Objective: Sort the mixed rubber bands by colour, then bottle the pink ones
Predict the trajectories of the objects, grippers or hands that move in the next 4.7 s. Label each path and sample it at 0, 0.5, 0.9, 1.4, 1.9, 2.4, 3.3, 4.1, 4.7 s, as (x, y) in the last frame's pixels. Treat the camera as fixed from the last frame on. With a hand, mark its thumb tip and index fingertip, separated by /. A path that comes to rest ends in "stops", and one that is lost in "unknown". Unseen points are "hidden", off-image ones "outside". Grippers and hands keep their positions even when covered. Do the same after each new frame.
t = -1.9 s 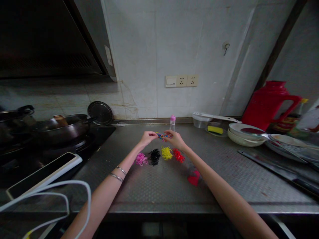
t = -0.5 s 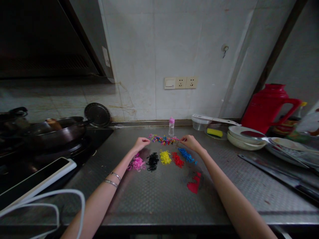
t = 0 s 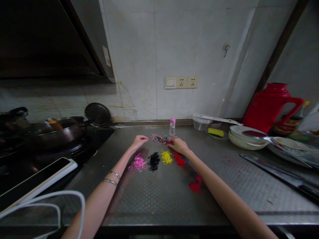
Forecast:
red rubber band: hidden hidden (178, 142) (180, 152) hidden hidden hidden hidden hidden
right hand: (169, 145)/(170, 143) (171, 142)/(171, 142) (178, 144)/(177, 145) (180, 153)/(180, 153) (187, 144)/(186, 145) (190, 145)/(189, 146) stops

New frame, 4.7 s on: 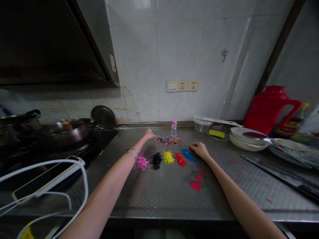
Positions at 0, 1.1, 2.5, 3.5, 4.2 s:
left hand: (155, 138)/(153, 137) (162, 138)/(161, 142) (150, 137)/(151, 140) (151, 139)/(153, 141) (152, 142)/(153, 143)
right hand: (191, 146)/(190, 148) (191, 147)/(190, 147) (183, 141)/(182, 140) (185, 140)/(184, 141) (182, 148)/(180, 148)

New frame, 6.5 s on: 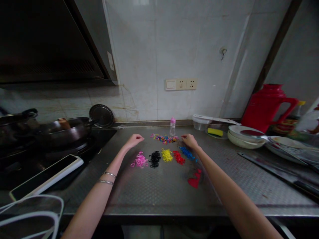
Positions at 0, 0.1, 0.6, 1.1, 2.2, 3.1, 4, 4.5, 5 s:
pink rubber band: hidden hidden hidden hidden hidden hidden (149, 141) (141, 154) hidden
left hand: (144, 139)/(143, 141) (144, 139)/(144, 140) (142, 140)/(143, 141) (141, 139)/(142, 141) (146, 141)/(146, 144) (165, 143)/(164, 144) (149, 142)/(149, 143) (141, 153)/(140, 155) (143, 141)/(142, 145)
right hand: (183, 138)/(181, 137) (182, 138)/(180, 137) (181, 138)/(178, 135) (155, 144)/(152, 141) (186, 142)/(183, 141) (187, 144)/(184, 142) (187, 145)/(183, 143) (187, 145)/(183, 144) (184, 144)/(181, 143)

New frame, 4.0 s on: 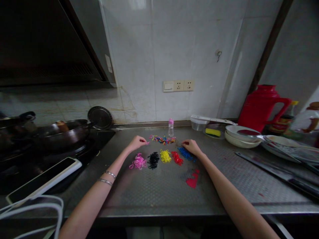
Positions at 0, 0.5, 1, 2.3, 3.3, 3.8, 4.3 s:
pink rubber band: (148, 143) (139, 155) hidden hidden hidden hidden hidden
left hand: (148, 143)/(147, 144) (139, 155)/(139, 156) (142, 142)/(141, 147) (140, 143)/(139, 147) (141, 144)/(141, 148) (150, 144)/(151, 145) (162, 144)/(163, 144)
right hand: (185, 145)/(182, 144) (185, 146)/(182, 145) (182, 145)/(180, 144) (175, 139)/(176, 140) (183, 142)/(182, 141) (187, 143)/(185, 141) (187, 143)/(184, 142)

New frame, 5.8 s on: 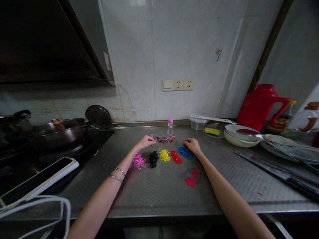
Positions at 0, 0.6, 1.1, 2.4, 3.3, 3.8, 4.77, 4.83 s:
black rubber band: hidden hidden hidden hidden (162, 144) (154, 152) hidden hidden
left hand: (156, 143)/(157, 144) (152, 139)/(153, 139) (155, 140)/(155, 139) (156, 141)/(156, 140) (159, 141)/(160, 143) (156, 140)/(157, 142) (174, 151)/(175, 152) (175, 153)/(176, 154)
right hand: (185, 142)/(184, 142) (175, 142)/(172, 139) (172, 140)/(172, 141) (172, 140)/(170, 138) (164, 143)/(163, 141) (157, 154)/(153, 152) (180, 138)/(177, 135) (180, 138)/(178, 136)

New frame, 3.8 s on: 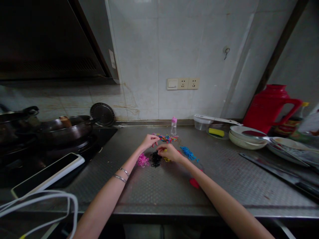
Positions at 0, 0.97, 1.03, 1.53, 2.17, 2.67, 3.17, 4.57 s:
left hand: (160, 139)/(161, 141) (178, 151)/(178, 152) (179, 153)/(180, 154) (162, 140)/(164, 140) (155, 138)/(155, 139) (155, 138)/(155, 139) unknown
right hand: (161, 153)/(157, 151) (184, 137)/(181, 135) (184, 138)/(181, 135) (185, 139)/(182, 137) (184, 140)/(181, 139) (184, 141)/(181, 139) (184, 141)/(181, 140) (177, 139)/(176, 139)

